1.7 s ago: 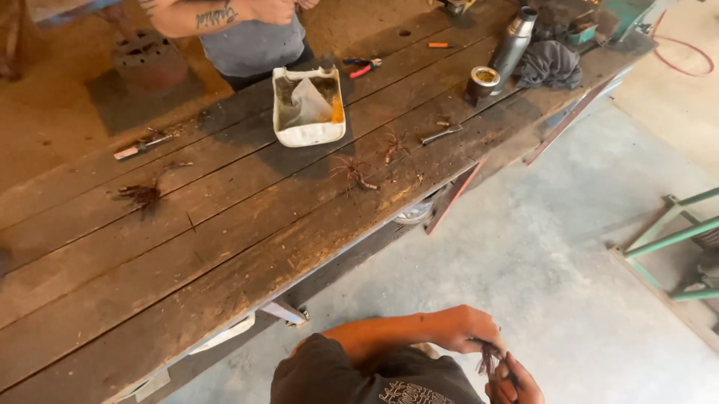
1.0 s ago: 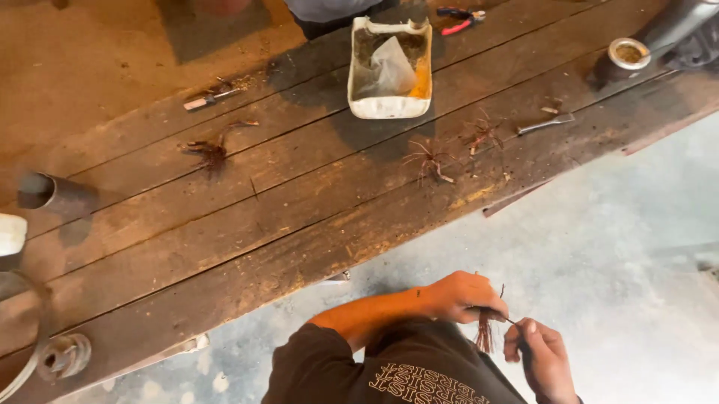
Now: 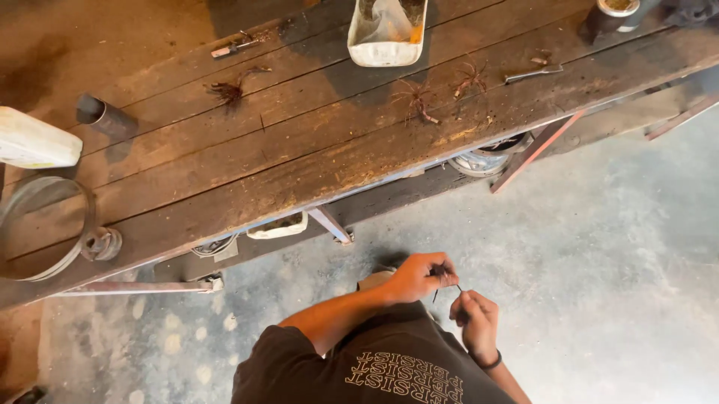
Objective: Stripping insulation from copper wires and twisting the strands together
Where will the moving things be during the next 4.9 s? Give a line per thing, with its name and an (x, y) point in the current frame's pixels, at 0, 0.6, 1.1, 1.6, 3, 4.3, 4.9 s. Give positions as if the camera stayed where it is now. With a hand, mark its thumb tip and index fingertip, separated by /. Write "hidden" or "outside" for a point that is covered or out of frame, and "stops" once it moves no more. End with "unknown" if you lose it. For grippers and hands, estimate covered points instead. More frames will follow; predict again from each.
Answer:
copper wire bundle with partly twisted strands: (440, 273) (423, 229) (383, 171) (412, 179) (382, 191) (375, 178) (378, 179)
left hand: (456, 281)/(452, 277) (437, 235)/(433, 233) (397, 185)/(400, 186) (406, 175)/(421, 172) (376, 197)/(393, 202) (376, 187)/(378, 187) (376, 191)/(380, 195)
right hand: (462, 295)/(457, 311) (453, 249)/(446, 261) (395, 208)/(396, 211) (415, 220)/(410, 223) (417, 188)/(416, 196) (402, 184)/(399, 191) (389, 184)/(382, 195)

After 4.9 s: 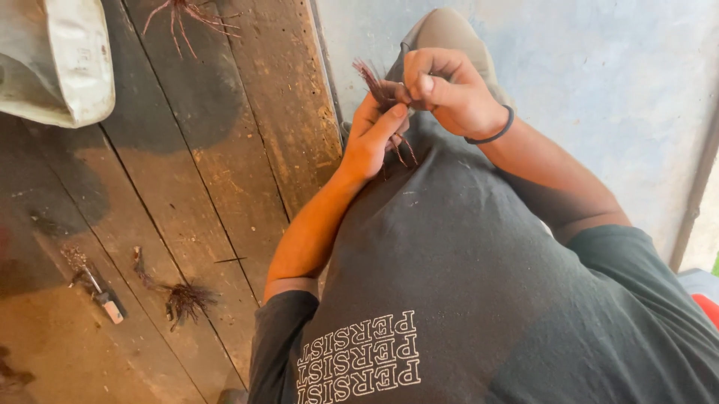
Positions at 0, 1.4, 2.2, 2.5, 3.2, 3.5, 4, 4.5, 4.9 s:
copper wire bundle with partly twisted strands: (385, 101) (371, 117) (370, 118) (368, 114) (369, 114) (364, 114) (358, 113) (367, 114) (362, 108)
left hand: (402, 107)/(406, 100) (389, 114)/(389, 115) (385, 111)/(381, 110) (387, 107)/(382, 110) (385, 112)/(382, 105) (381, 108)/(379, 104) (373, 107)/(377, 104) (384, 106)/(381, 110) (376, 103)/(372, 100)
right hand: (419, 82)/(422, 97) (396, 94)/(401, 95) (400, 103)/(394, 88) (390, 101)/(386, 85) (391, 86)/(394, 92) (386, 88)/(391, 91) (400, 84)/(397, 86) (378, 100)/(376, 87) (393, 82)/(392, 85)

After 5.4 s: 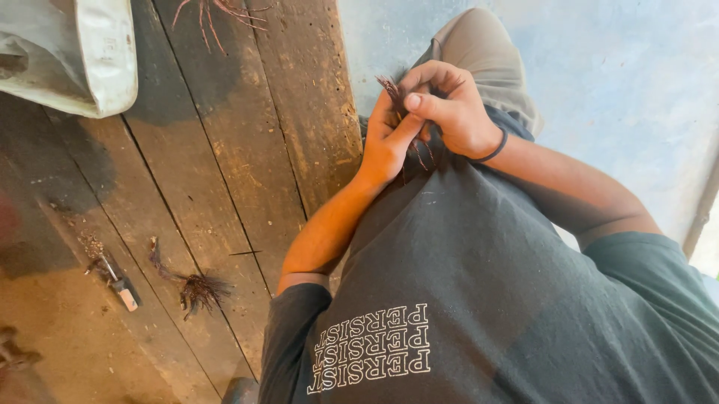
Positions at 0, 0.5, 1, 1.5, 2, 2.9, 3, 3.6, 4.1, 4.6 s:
copper wire bundle with partly twisted strands: (401, 110) (383, 110) (382, 114) (397, 109) (409, 121) (396, 121) (402, 128) (376, 106) (375, 111) (374, 133)
left hand: (420, 107)/(418, 97) (393, 103)/(398, 101) (390, 106)/(391, 112) (413, 120)/(402, 119) (410, 118)/(413, 113) (408, 118)/(417, 109) (408, 117)/(417, 112) (392, 108)/(398, 105) (388, 94)/(392, 92) (376, 126)/(396, 100)
right hand: (408, 98)/(407, 90) (414, 91)/(420, 94) (419, 79)/(422, 71) (420, 101)/(422, 105) (428, 115)/(428, 111) (432, 115)/(432, 109) (437, 111)/(434, 109) (426, 111)/(431, 97) (441, 95)/(442, 68) (430, 94)/(428, 112)

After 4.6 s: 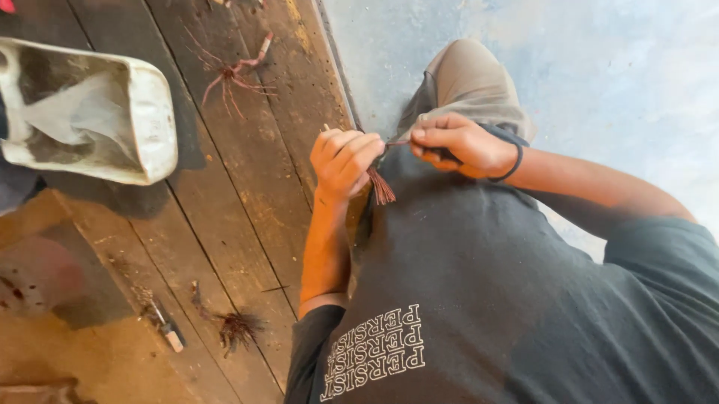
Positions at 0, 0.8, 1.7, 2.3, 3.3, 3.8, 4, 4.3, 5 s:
copper wire bundle with partly twisted strands: (372, 172) (373, 153) (365, 125) (389, 138) (390, 146) stops
left hand: (371, 167)/(387, 142) (389, 142)/(394, 140) (357, 119)/(365, 113) (402, 138)/(401, 128) (406, 148)/(405, 138) (397, 150)/(397, 142) (394, 151)/(394, 145) (403, 152)/(395, 145) (404, 156)/(403, 147)
right hand: (418, 132)/(420, 148) (423, 142)/(423, 120) (425, 137)/(421, 123) (400, 131)/(406, 126) (402, 130)/(406, 127) (401, 129)/(402, 131) (405, 126)/(410, 129) (404, 144)/(410, 142) (408, 140)/(414, 135)

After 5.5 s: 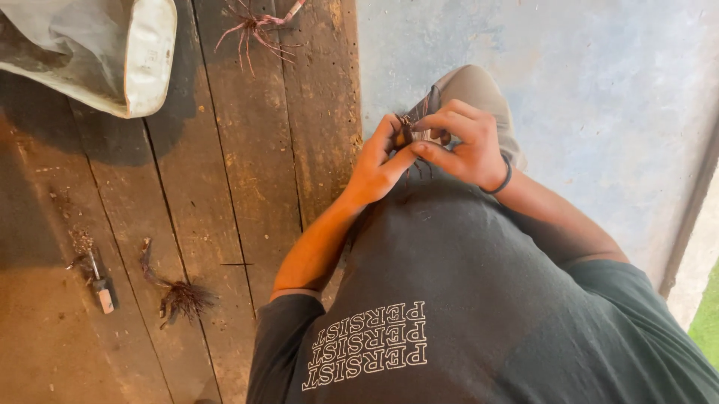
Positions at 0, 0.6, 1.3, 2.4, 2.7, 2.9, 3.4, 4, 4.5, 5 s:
copper wire bundle with partly twisted strands: (406, 135) (408, 136) (410, 136) (407, 141) (404, 146) (393, 143) (426, 159) (421, 166) (427, 157) (423, 149)
left hand: (416, 144)/(404, 141) (417, 144)/(407, 144) (417, 145)/(413, 145) (414, 147)/(419, 135) (415, 151)/(420, 150) (404, 148)/(409, 149) (430, 160)/(441, 147) (433, 149)/(435, 152) (432, 146)/(441, 143) (423, 132)/(438, 130)
right hand: (414, 140)/(420, 126) (416, 132)/(419, 129) (422, 132)/(427, 130) (437, 109)/(437, 112) (428, 109)/(432, 97) (428, 137)/(426, 123) (454, 154)/(455, 150) (449, 179)/(455, 149) (468, 149)/(467, 152) (469, 138)/(465, 156)

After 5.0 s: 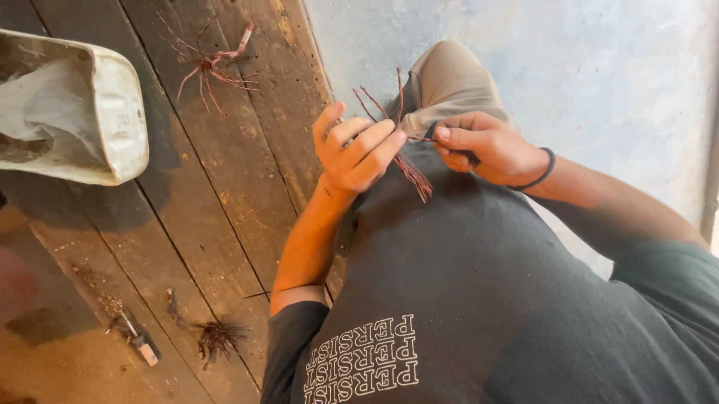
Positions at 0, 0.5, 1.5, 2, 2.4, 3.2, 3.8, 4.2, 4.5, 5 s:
copper wire bundle with partly twisted strands: (398, 155) (391, 151) (397, 145) (400, 128) (373, 123) (394, 133) (385, 145) (392, 144) stops
left hand: (389, 142)/(405, 135) (374, 134)/(396, 129) (401, 129)/(402, 125) (387, 123)/(382, 96) (364, 116)/(377, 117) (406, 139)/(401, 136) (393, 143)/(396, 143) (405, 142)/(405, 133) (402, 143)/(403, 136) (398, 148)/(396, 138)
right hand: (443, 130)/(445, 148) (434, 129)/(446, 136) (449, 131)/(453, 111) (433, 128)/(442, 132) (422, 134)/(426, 140) (405, 123)/(416, 124) (400, 136)/(407, 138) (400, 134)/(407, 132) (403, 134)/(406, 129) (407, 139)/(406, 129)

